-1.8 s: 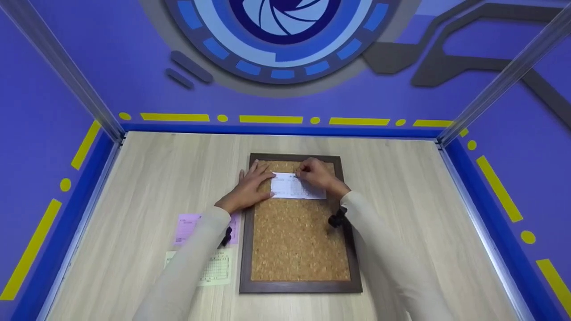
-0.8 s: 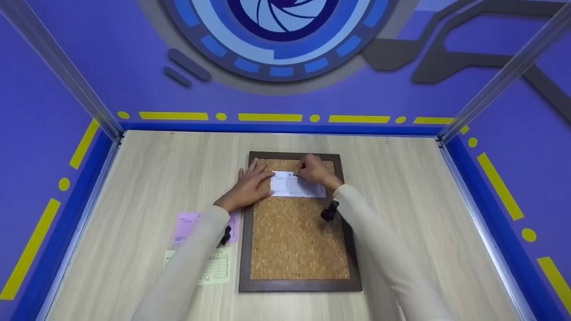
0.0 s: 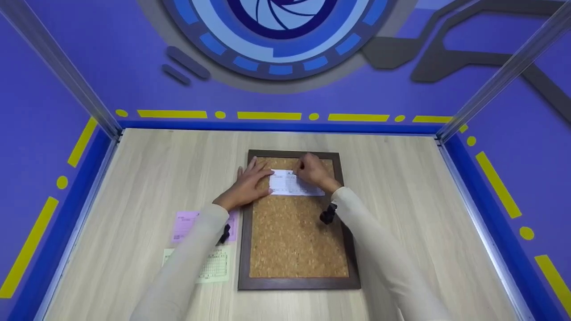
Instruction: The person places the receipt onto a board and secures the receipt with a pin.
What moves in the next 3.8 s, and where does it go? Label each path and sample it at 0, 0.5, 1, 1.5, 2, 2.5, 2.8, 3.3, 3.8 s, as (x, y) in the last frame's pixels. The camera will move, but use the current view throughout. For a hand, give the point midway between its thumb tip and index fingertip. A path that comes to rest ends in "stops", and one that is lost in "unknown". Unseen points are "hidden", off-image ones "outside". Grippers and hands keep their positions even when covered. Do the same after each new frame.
right hand: (304, 176) (299, 175) (298, 175) (298, 176) (303, 175) (309, 177) (312, 178) (318, 180) (326, 182)

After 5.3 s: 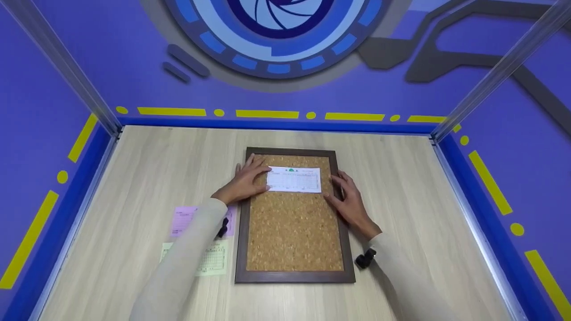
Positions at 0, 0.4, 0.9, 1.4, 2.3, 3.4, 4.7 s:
left hand: (274, 181) (274, 181) (274, 181) (274, 182) (272, 180) (254, 180) (223, 195)

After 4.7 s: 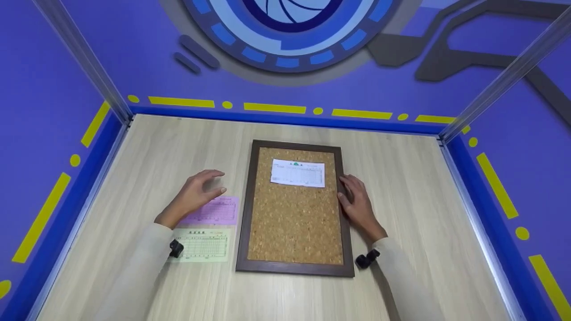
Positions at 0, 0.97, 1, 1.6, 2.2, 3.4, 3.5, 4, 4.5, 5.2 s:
left hand: (228, 185) (201, 196) (200, 196) (188, 201) (187, 201) (185, 202) (183, 204) (182, 227) (179, 235) (178, 233)

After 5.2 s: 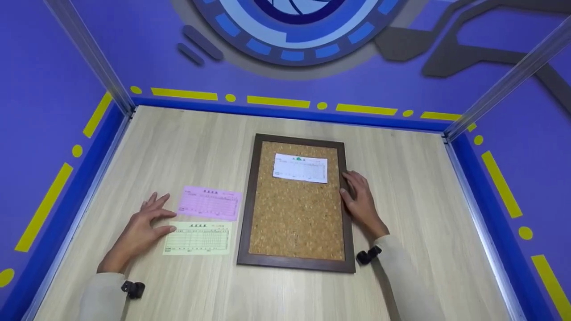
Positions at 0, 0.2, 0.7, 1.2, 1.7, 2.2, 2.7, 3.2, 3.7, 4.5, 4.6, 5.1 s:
light green receipt: (197, 238) (198, 237) (199, 233) (194, 227) (192, 215) (194, 207) (198, 198) (205, 190) (217, 187) (230, 182) (231, 181) (238, 182)
left hand: (180, 226) (179, 228) (175, 228) (171, 221) (171, 206) (173, 199) (176, 190) (184, 183) (195, 179) (208, 174) (211, 173) (217, 173)

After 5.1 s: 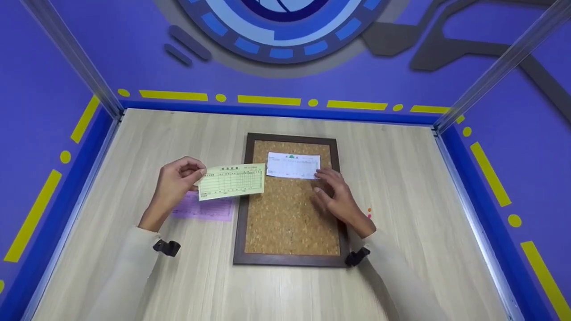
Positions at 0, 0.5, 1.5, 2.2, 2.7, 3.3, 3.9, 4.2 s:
light green receipt: (231, 182) (234, 181) (246, 180) (266, 178) (281, 179) (289, 179) (292, 188) (293, 192)
left hand: (209, 174) (212, 174) (224, 171) (242, 169) (256, 166) (266, 166) (270, 173) (270, 177)
right hand: (318, 185) (289, 194) (279, 193) (298, 196) (312, 198) (319, 201) (321, 210) (323, 212)

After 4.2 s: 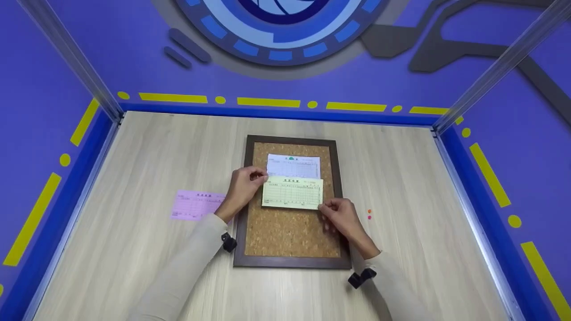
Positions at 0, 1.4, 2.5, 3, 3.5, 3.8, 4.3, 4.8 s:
right hand: (323, 213) (324, 215) (325, 214) (325, 214) (325, 214) (326, 212) (338, 208) (356, 211)

